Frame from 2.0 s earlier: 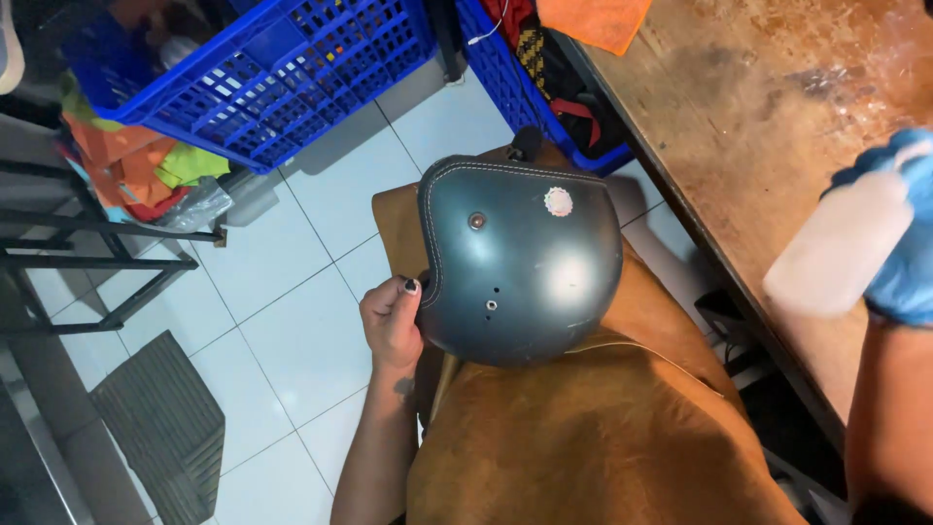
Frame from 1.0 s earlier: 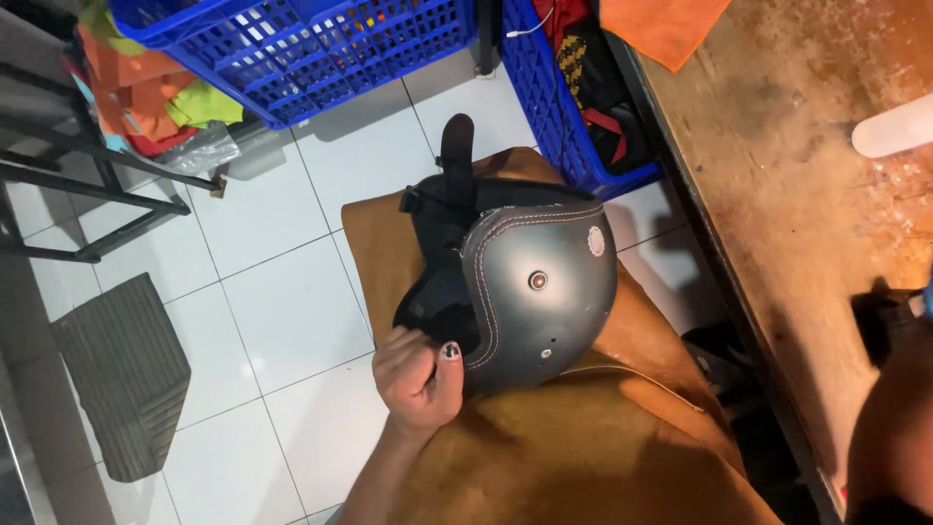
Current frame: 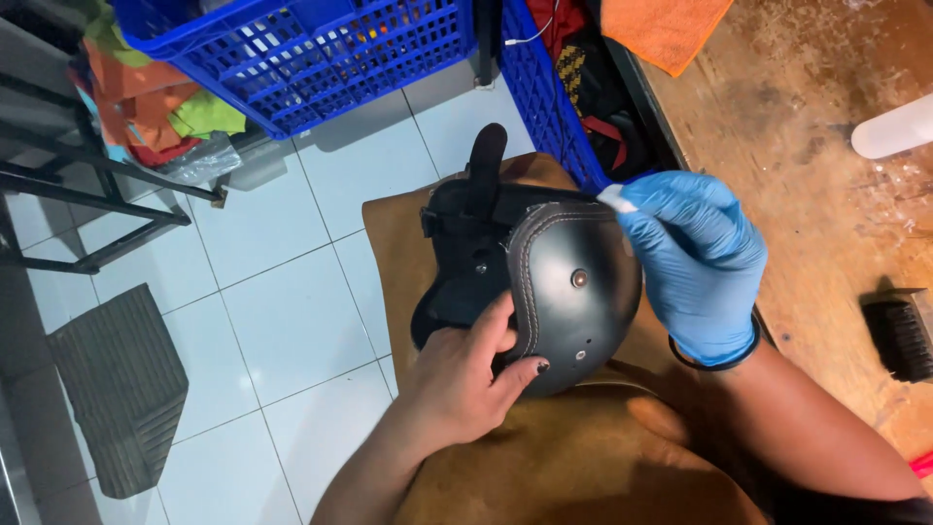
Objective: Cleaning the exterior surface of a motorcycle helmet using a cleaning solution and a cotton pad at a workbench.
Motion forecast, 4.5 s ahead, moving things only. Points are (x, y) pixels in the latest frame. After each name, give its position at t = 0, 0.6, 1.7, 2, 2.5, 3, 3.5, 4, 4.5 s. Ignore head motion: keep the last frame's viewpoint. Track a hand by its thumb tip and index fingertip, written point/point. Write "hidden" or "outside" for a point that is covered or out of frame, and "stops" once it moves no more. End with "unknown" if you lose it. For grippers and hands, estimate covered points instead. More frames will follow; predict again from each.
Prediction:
dark grey motorcycle helmet: (532, 284) (526, 291) (528, 289) (526, 290) (525, 284) (517, 269) (516, 263) (515, 254) (516, 275)
small white cotton pad: (615, 198) (552, 238) (607, 212) (546, 273) (640, 239) (607, 252) (599, 238) (535, 293) (595, 210)
left hand: (536, 364)/(513, 284) (554, 375)/(535, 300) (556, 380)/(533, 311) (566, 389)/(542, 317) (550, 400)/(534, 351) (501, 289)/(487, 220) (543, 334)/(532, 271) (536, 359)/(520, 306) (503, 395)/(480, 352)
right hand: (617, 205)/(619, 199) (568, 245)/(546, 244) (609, 216)/(610, 214) (573, 278)/(553, 276) (649, 241)/(643, 231) (630, 254)/(627, 238) (600, 247)/(610, 249) (567, 293)/(550, 289) (616, 206)/(597, 209)

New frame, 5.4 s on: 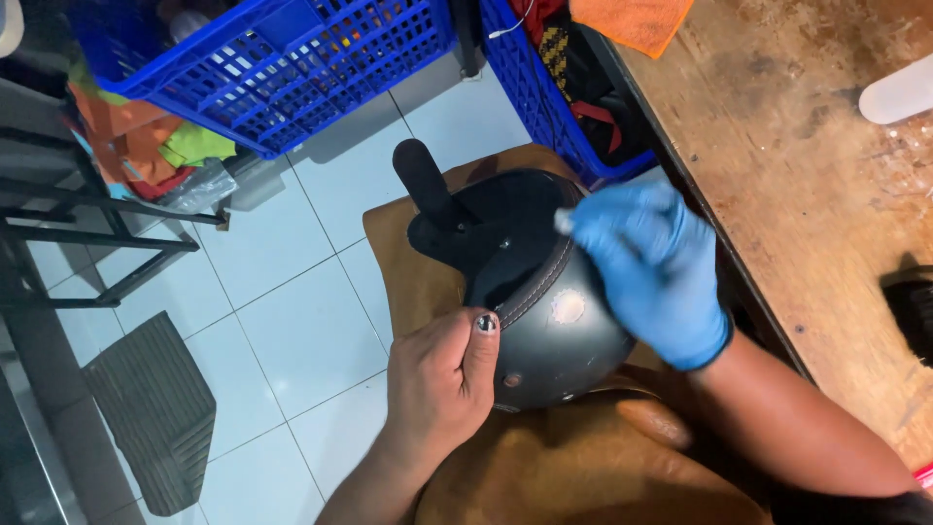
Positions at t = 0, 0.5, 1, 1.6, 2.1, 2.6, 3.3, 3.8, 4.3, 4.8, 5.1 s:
dark grey motorcycle helmet: (532, 289) (531, 301) (553, 314) (557, 316) (565, 335) (557, 331) (571, 328) (558, 321) (549, 322) (524, 325) (521, 318)
small white cotton pad: (564, 220) (563, 265) (547, 329) (531, 363) (568, 283) (578, 322) (619, 243) (544, 356) (525, 358) (521, 349) (513, 336)
left hand: (486, 322)/(484, 340) (488, 356)/(483, 379) (479, 399)/(470, 410) (511, 385)/(500, 404) (479, 393)/(456, 418) (471, 394)/(451, 419) (481, 396)/(460, 417) (481, 396)/(460, 417) (461, 391)/(440, 404) (540, 429)/(518, 421) (520, 442)/(483, 432)
right hand: (565, 229)/(563, 237) (561, 276)/(553, 294) (562, 302)/(599, 272) (561, 348)/(541, 357) (574, 279)/(563, 316) (598, 320)/(585, 327) (653, 240)/(618, 252) (572, 349)/(551, 347) (556, 349)/(533, 350) (531, 359)/(530, 361) (542, 354)/(518, 350)

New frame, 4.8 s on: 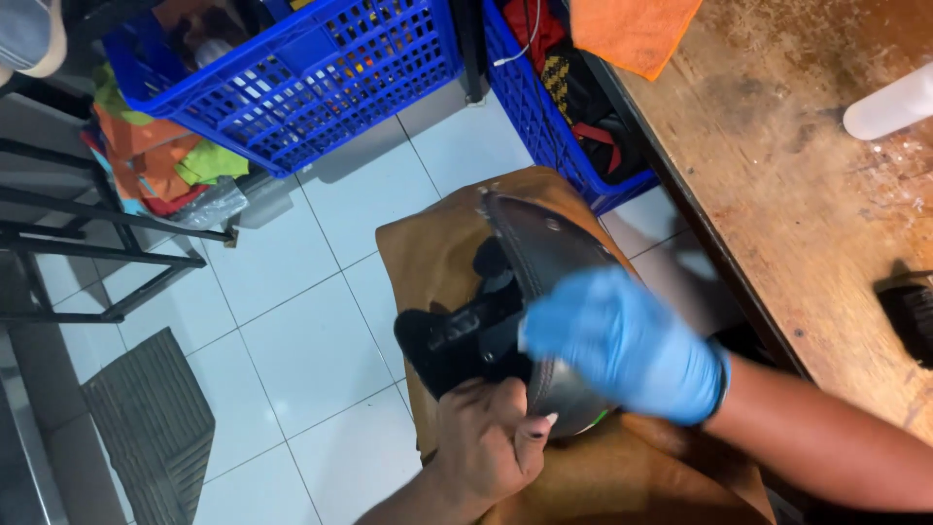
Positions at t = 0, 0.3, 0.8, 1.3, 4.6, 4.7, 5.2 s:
dark grey motorcycle helmet: (525, 315) (522, 309) (513, 321) (513, 281) (521, 292) stops
small white cotton pad: (523, 334) (514, 324) (496, 327) (631, 187) hidden (593, 273) (514, 282)
left hand: (542, 412)/(520, 410) (522, 426)/(485, 422) (507, 432)/(465, 430) (500, 381)/(492, 310) (549, 403)/(535, 344) (547, 404)/(525, 358) (547, 409)/(520, 385)
right hand: (533, 342)/(532, 346) (542, 342)/(520, 337) (520, 323)/(495, 316) (649, 182)/(635, 179) (769, 169)/(769, 157) (637, 254)/(640, 238) (543, 300)/(515, 295)

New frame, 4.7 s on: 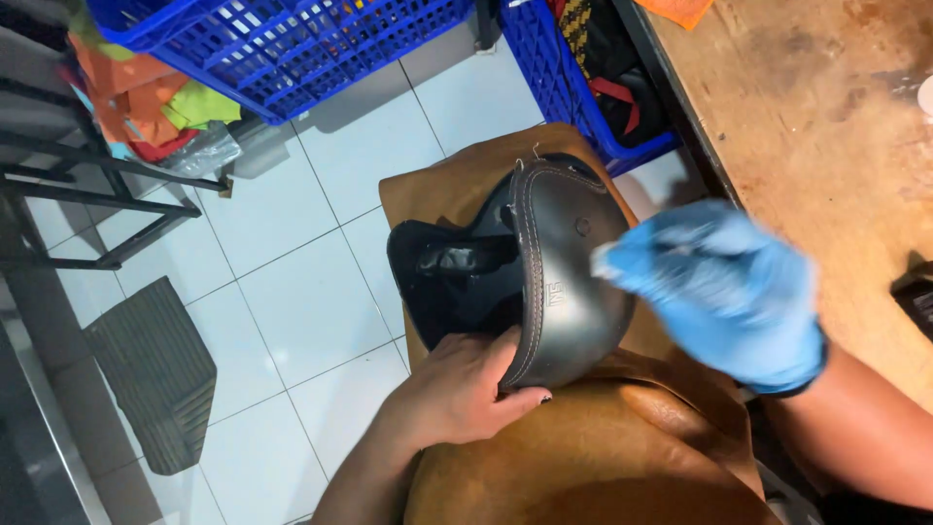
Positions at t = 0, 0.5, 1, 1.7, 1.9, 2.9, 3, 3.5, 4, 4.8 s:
dark grey motorcycle helmet: (525, 277) (518, 280) (512, 281) (545, 239) (552, 248) (550, 258) (547, 268) (546, 269) (547, 275) (506, 312)
small white cotton pad: (602, 262) (518, 268) (506, 286) (503, 351) (513, 346) (533, 362) (582, 301) (530, 360) (628, 250) (503, 344)
left hand: (544, 392)/(524, 343) (544, 396)/(519, 369) (538, 402)/(516, 378) (513, 357)/(490, 343) (513, 367)/(501, 354) (558, 390)/(469, 365) (558, 390)/(481, 361) (568, 403)/(508, 336) (548, 392)/(481, 279) (531, 413)/(478, 418)
right hand: (651, 245)/(656, 228) (548, 288)/(519, 283) (540, 301)/(510, 296) (527, 361)/(508, 346) (548, 366)/(520, 348) (559, 361)/(548, 366) (560, 368)/(537, 354) (559, 367)/(528, 361) (636, 256)/(624, 266) (544, 346)/(518, 345)

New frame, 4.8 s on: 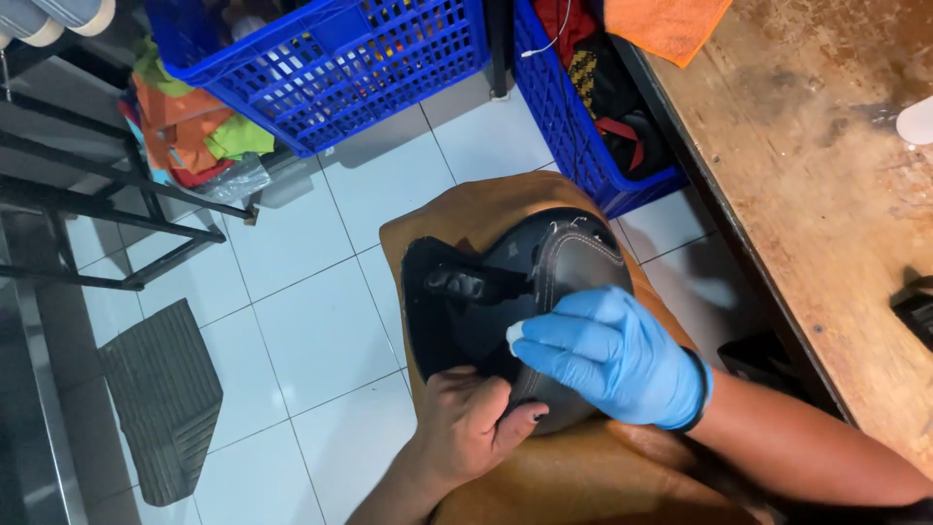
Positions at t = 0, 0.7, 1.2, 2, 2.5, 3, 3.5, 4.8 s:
dark grey motorcycle helmet: (518, 314) (507, 313) (521, 271) (539, 298) (546, 305) (559, 299) (554, 308) (520, 301)
small white cotton pad: (515, 334) (547, 277) (543, 283) (600, 244) (582, 298) (583, 294) (620, 259) (523, 360)
left hand: (541, 410)/(489, 417) (496, 403)/(478, 297) (558, 358)/(552, 364) (492, 391)/(505, 356) (437, 342)/(444, 292) (530, 344)/(495, 372) (490, 365)/(468, 381) (535, 438)/(511, 376)
right hand: (554, 337)/(529, 334) (560, 274)/(556, 277) (564, 293)/(550, 286) (614, 270)/(592, 268) (620, 302)/(583, 303) (621, 290)/(583, 299) (624, 267)/(608, 275) (559, 381)/(531, 369)

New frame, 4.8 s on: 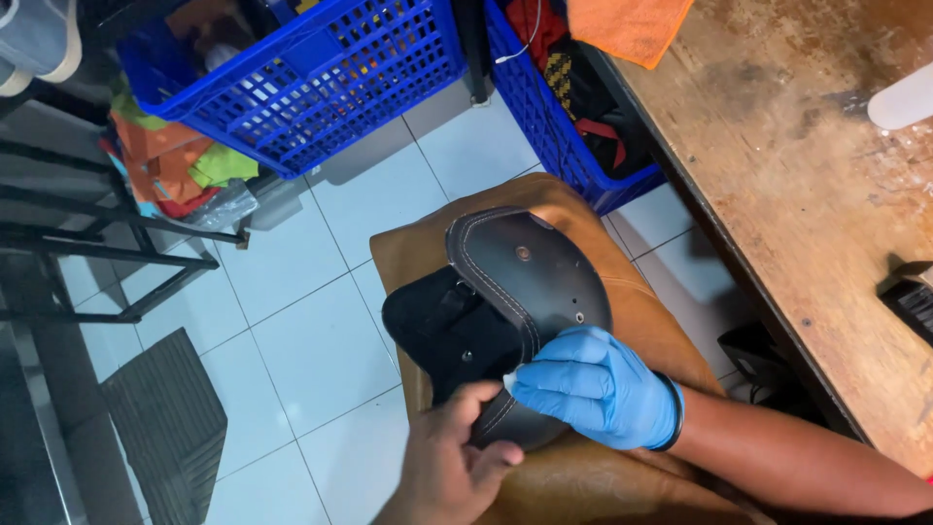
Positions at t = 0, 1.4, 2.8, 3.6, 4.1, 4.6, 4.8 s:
dark grey motorcycle helmet: (503, 321) (509, 315) (496, 297) (503, 305) (519, 311) (513, 316) (513, 322)
small white cotton pad: (510, 382) (578, 239) (529, 335) (559, 244) (539, 309) (548, 325) (555, 320)
left hand: (527, 463)/(501, 397) (460, 271)/(478, 332) (468, 298)/(459, 251) (473, 328)/(461, 285) (457, 371)/(496, 342) (435, 377)/(477, 346) (435, 375)/(478, 343)
right hand: (548, 401)/(518, 391) (577, 254)/(566, 244) (551, 348)/(530, 337) (552, 252)/(539, 257) (560, 297)/(545, 312) (573, 309)/(559, 314) (571, 319)/(556, 323)

